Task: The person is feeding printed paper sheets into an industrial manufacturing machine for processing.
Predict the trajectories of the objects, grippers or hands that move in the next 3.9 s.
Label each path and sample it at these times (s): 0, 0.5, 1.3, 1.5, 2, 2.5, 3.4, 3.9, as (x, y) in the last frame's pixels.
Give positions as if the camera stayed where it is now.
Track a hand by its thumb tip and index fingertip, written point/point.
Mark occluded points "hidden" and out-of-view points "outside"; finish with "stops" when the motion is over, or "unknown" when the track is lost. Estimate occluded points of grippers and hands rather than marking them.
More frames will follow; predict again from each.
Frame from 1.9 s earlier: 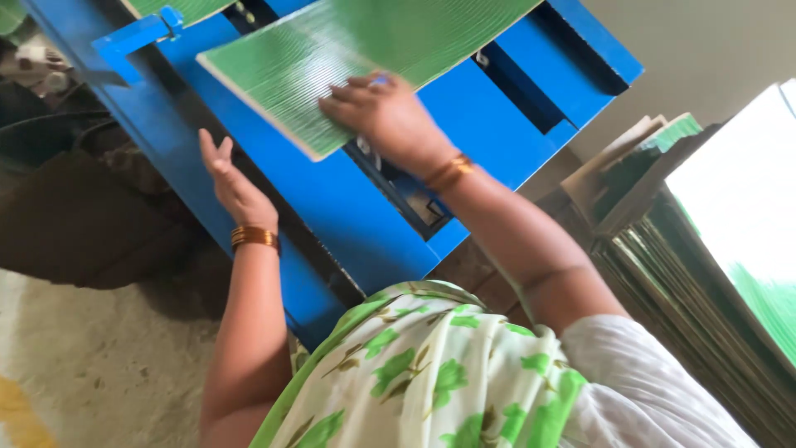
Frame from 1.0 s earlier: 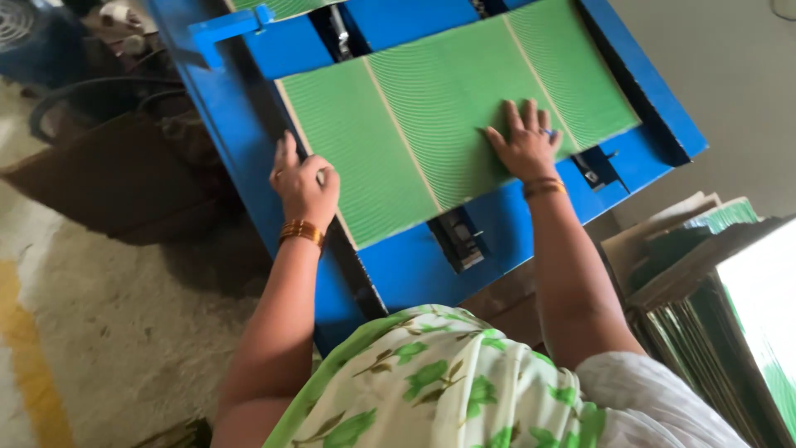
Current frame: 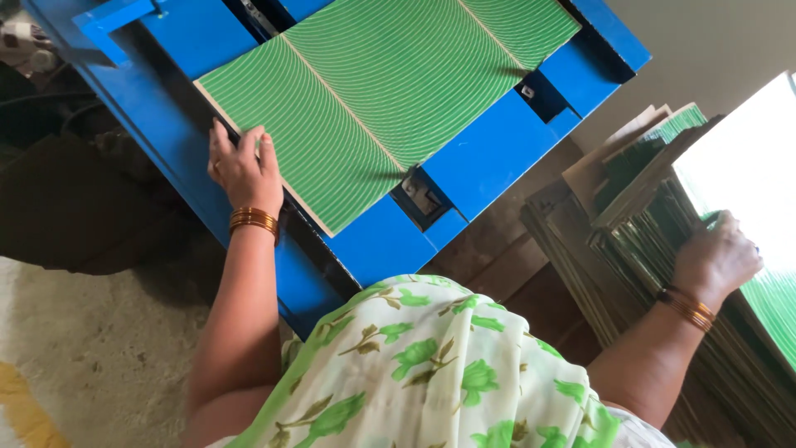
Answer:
green leaf-print paper sheet: (392, 87) outside stops
green leaf-print paper sheet: (752, 187) (743, 152) (585, 130) (539, 145) (502, 153) (433, 133) (405, 24) (423, 80)
left hand: (268, 138)/(264, 134) (260, 130)/(234, 108) (366, 178)/(340, 115) (376, 191)/(331, 123) (294, 207)/(269, 137) (230, 210)/(195, 143) (258, 133)/(245, 108) (282, 177)/(276, 173)
right hand: (705, 228)/(709, 234) (732, 218)/(736, 197) (544, 201)/(528, 173) (490, 228)/(465, 197) (545, 209)/(539, 183) (531, 166)/(514, 135) (466, 61)/(450, 40) (486, 135)/(476, 108)

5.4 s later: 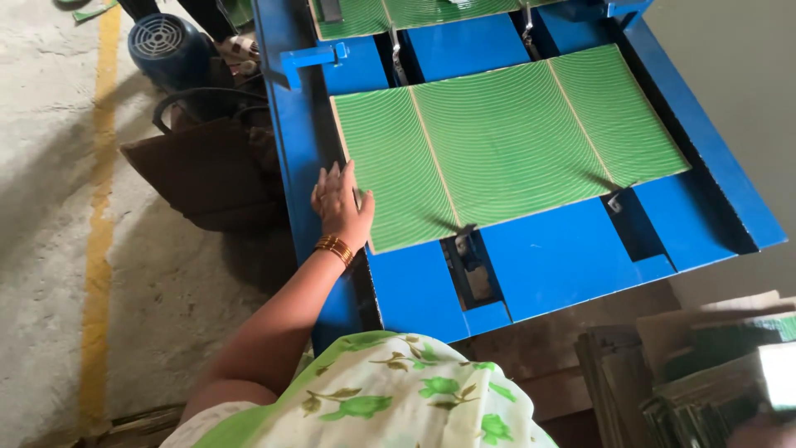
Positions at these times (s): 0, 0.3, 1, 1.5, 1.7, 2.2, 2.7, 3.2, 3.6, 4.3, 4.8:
green leaf-print paper sheet: (504, 147) (414, 43) stops
green leaf-print paper sheet: (781, 373) (781, 373) (793, 360) (789, 360) (790, 362) (791, 358) (789, 250) (536, 140) (526, 156) (531, 155) (526, 165)
left hand: (369, 193)/(351, 160) (368, 192)/(351, 162) (370, 192)/(353, 161) (370, 191)/(352, 160) (371, 192)/(352, 160) (371, 191)/(353, 159) (374, 189)/(352, 160) (358, 187)/(347, 156) (373, 200)/(368, 168) (372, 197)/(374, 190) (364, 199)/(363, 179)

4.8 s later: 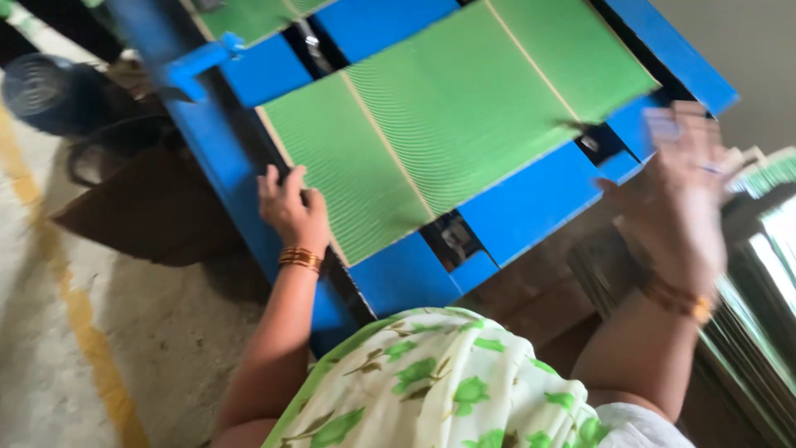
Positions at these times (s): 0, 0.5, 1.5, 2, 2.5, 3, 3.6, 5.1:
green leaf-print paper sheet: (454, 112) (230, 23) stops
green leaf-print paper sheet: (783, 256) (783, 256) (742, 235) (751, 225) (766, 215) (702, 118) (410, 84) (434, 120)
left hand: (312, 190)/(304, 170) (313, 188)/(280, 158) (314, 187)/(282, 157) (316, 187)/(283, 157) (313, 183)/(278, 153) (312, 179)/(278, 155) (281, 185)/(267, 152) (311, 174)/(283, 149)
right hand: (595, 185)/(656, 114) (745, 299)/(755, 316) (742, 284)/(748, 287) (759, 284)/(753, 284) (771, 289)/(778, 275) (716, 193)/(706, 168) (369, 164)/(346, 140) unknown

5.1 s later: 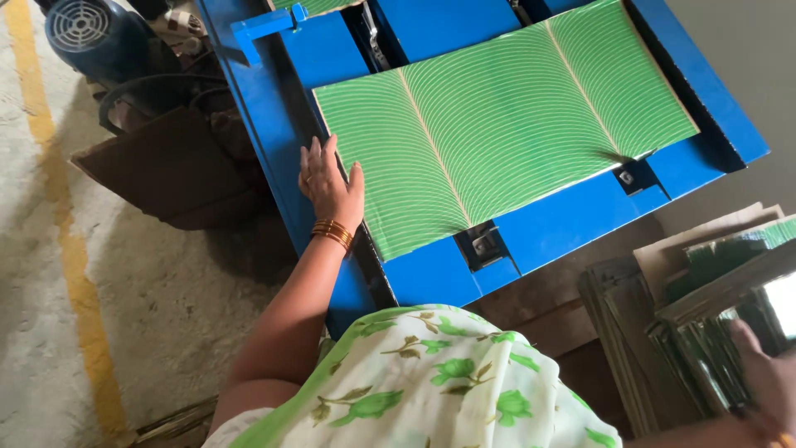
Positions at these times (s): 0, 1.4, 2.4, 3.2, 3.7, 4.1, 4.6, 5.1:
green leaf-print paper sheet: (500, 131) (331, 6) (331, 6) (331, 6) (331, 6) (331, 6) (331, 6) hidden
green leaf-print paper sheet: (784, 305) (774, 287) outside (497, 66) (508, 60) (506, 113) (504, 119) (490, 135)
left hand: (357, 165)/(335, 136) (350, 163)/(323, 131) (354, 164)/(326, 130) (355, 165)/(324, 139) (337, 158)/(318, 133) (351, 162)/(335, 136) (362, 176)/(354, 149) (376, 185)/(360, 149)

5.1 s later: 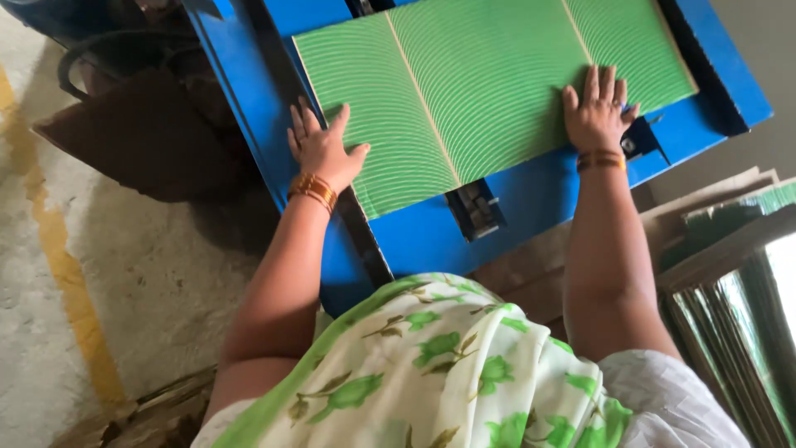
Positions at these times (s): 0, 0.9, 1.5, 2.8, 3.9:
green leaf-print paper sheet: (491, 90) outside stops
green leaf-print paper sheet: (785, 274) (785, 274) (785, 274) hidden (478, 37)
left hand: (366, 146)/(349, 106) (355, 125)/(312, 83) (326, 117)/(298, 90) (312, 111)/(288, 84) (321, 122)/(289, 80)

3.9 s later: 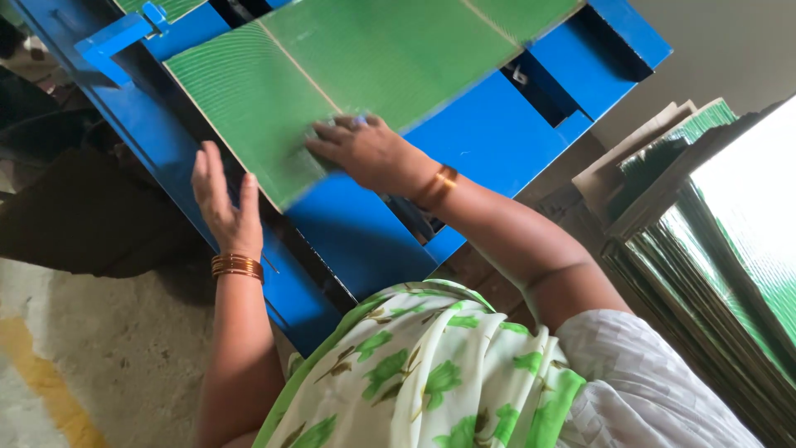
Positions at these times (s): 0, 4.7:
green leaf-print paper sheet: (373, 62) outside
green leaf-print paper sheet: (752, 205) (625, 67)
right hand: (342, 168)/(309, 138) (648, 173)/(632, 149)

